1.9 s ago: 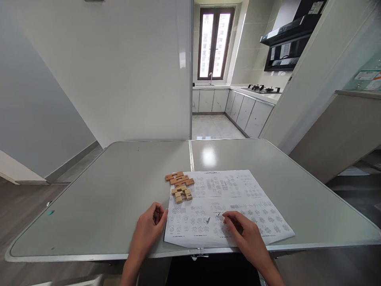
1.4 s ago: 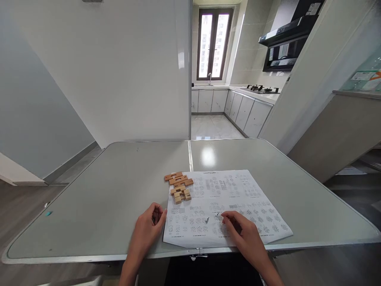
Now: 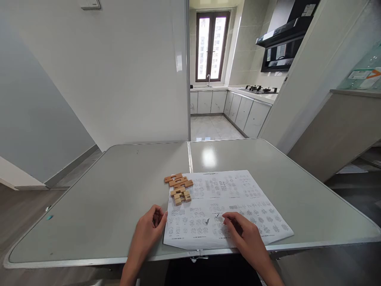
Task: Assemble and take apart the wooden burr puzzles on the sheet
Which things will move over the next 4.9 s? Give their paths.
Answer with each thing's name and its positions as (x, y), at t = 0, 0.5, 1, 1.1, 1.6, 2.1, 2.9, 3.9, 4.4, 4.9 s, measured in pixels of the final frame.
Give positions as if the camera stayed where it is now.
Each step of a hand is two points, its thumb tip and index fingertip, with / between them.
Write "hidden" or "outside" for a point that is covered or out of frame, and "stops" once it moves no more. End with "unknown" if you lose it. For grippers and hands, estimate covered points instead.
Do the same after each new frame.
dark brown wooden burr puzzle: (179, 180) (179, 180) (179, 180) (179, 180) (185, 179) (187, 178) stops
left hand: (167, 214)/(162, 219) (168, 213)/(163, 219) (176, 184)/(176, 180) (178, 182)/(178, 175) (182, 186)/(179, 173) (182, 185)/(181, 173) (183, 186)/(180, 178) stops

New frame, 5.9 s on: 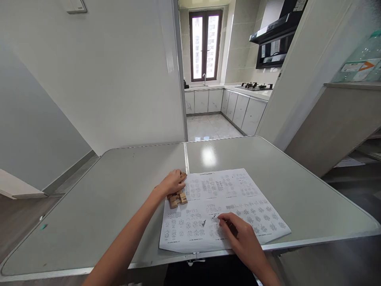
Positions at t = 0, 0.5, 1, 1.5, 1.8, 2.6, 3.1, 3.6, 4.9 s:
dark brown wooden burr puzzle: (180, 181) (178, 179) (197, 164) (215, 199) (208, 196) (214, 201) (220, 209) (220, 209) (216, 213)
left hand: (183, 182)/(183, 179) (178, 181)/(182, 176) (198, 170)/(200, 161) (218, 189)/(218, 181) (209, 184)/(208, 178) (209, 187)/(214, 186) (219, 191)/(225, 191) (208, 186)/(213, 187) (208, 198)/(212, 190)
right hand: (221, 222)/(218, 222) (221, 222)/(218, 223) (221, 221)/(218, 223) (222, 220)/(217, 220) (225, 218)/(223, 224) (228, 216)/(225, 222) (226, 218)/(222, 218) (232, 217)/(233, 228) (225, 218)/(229, 229)

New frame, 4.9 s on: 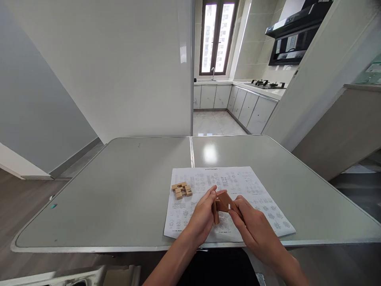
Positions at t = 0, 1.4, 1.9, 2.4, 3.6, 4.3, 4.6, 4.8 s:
dark brown wooden burr puzzle: (222, 205) (227, 207) (226, 209) (223, 210) (223, 224) stops
left hand: (215, 190)/(218, 183) (214, 196)/(221, 189) (214, 199)/(224, 195) (224, 211)/(224, 196) (214, 204)/(226, 213) (216, 208)/(225, 219) (221, 219)/(220, 206) (215, 214)/(221, 211)
right hand: (232, 211)/(236, 221) (234, 212)/(225, 208) (231, 215)/(222, 209) (233, 223)/(232, 207) (237, 229)/(231, 216) (239, 233)/(232, 222) (238, 229)/(230, 218) (235, 232)/(227, 218)

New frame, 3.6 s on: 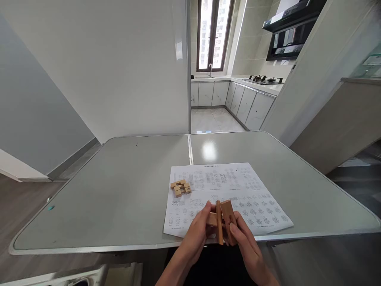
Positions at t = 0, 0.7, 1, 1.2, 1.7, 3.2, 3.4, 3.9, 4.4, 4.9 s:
dark brown wooden burr puzzle: (221, 221) (222, 222) (224, 218) (222, 219) (222, 220) (205, 214) (205, 216) (204, 222) (200, 223) (201, 225)
left hand: (212, 201)/(224, 209) (214, 205)/(224, 215) (219, 216)/(218, 203) (213, 211)/(219, 208) (213, 212)/(218, 212) (194, 201)/(199, 210) (196, 202)/(202, 207) (197, 205)/(199, 215) (194, 204)/(198, 220) (196, 204)/(205, 210)
right hand: (235, 225)/(230, 212) (237, 229)/(231, 218) (236, 225)/(228, 215) (233, 228)/(226, 214) (233, 228)/(224, 213) (228, 203)/(214, 198) (222, 201)/(210, 198) (216, 203)/(208, 205) (210, 210)/(203, 212) (207, 215)/(206, 219)

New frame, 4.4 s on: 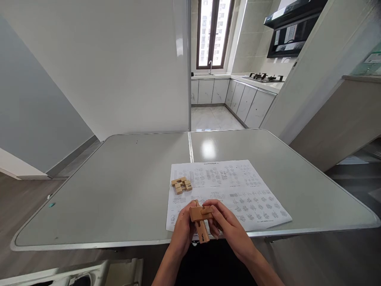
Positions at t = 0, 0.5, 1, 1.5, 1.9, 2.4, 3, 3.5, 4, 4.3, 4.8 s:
dark brown wooden burr puzzle: (201, 218) (202, 221) (208, 217) (249, 174) (252, 164) (248, 162) stops
light wooden burr puzzle: (182, 185) (182, 185) (182, 185) (182, 185) (182, 185) (182, 185) (180, 186) (187, 193) (222, 200) (224, 200) (208, 193)
light notched wooden puzzle piece: hidden hidden hidden hidden hidden hidden hidden hidden (222, 194) (241, 196) (241, 196)
left hand: (195, 201)/(199, 216) (198, 200)/(206, 206) (196, 196)/(204, 201) (171, 193)/(173, 198) (175, 198)/(177, 203) (177, 200)/(179, 204) (176, 200)/(177, 204) (176, 200)/(177, 204) (197, 202)/(200, 202) (214, 205)/(222, 197) (211, 195)/(208, 191)
right hand: (211, 206)/(204, 208) (208, 211)/(207, 215) (220, 210)/(218, 218) (256, 176)/(261, 178) (255, 163)/(259, 166) (248, 164)/(251, 160) (189, 195)/(179, 180) (188, 202)/(183, 185) (230, 209)/(217, 190) (238, 207)/(231, 200) (239, 209)/(235, 207)

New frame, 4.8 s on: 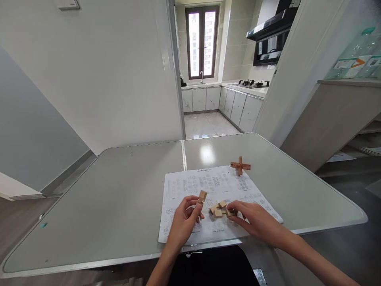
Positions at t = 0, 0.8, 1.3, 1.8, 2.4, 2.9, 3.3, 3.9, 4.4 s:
light wooden burr puzzle: (201, 202) (212, 215) (213, 216) (216, 224) (217, 226) (216, 228) (216, 228) (198, 216) (198, 216)
left hand: (202, 204)/(201, 200) (219, 225)/(211, 198) (221, 228)/(212, 202) (213, 217)/(216, 211) (229, 245)/(219, 213) (229, 248)/(219, 218) (230, 248)/(219, 218) (207, 225)/(199, 208) (206, 226)/(199, 208)
right hand: (230, 216)/(227, 215) (221, 221)/(217, 214) (221, 212)/(221, 218) (220, 207)/(223, 221) (221, 207)/(223, 220) (220, 211)/(224, 223) (219, 209)/(223, 223) (226, 208)/(223, 200) (221, 208)/(219, 206)

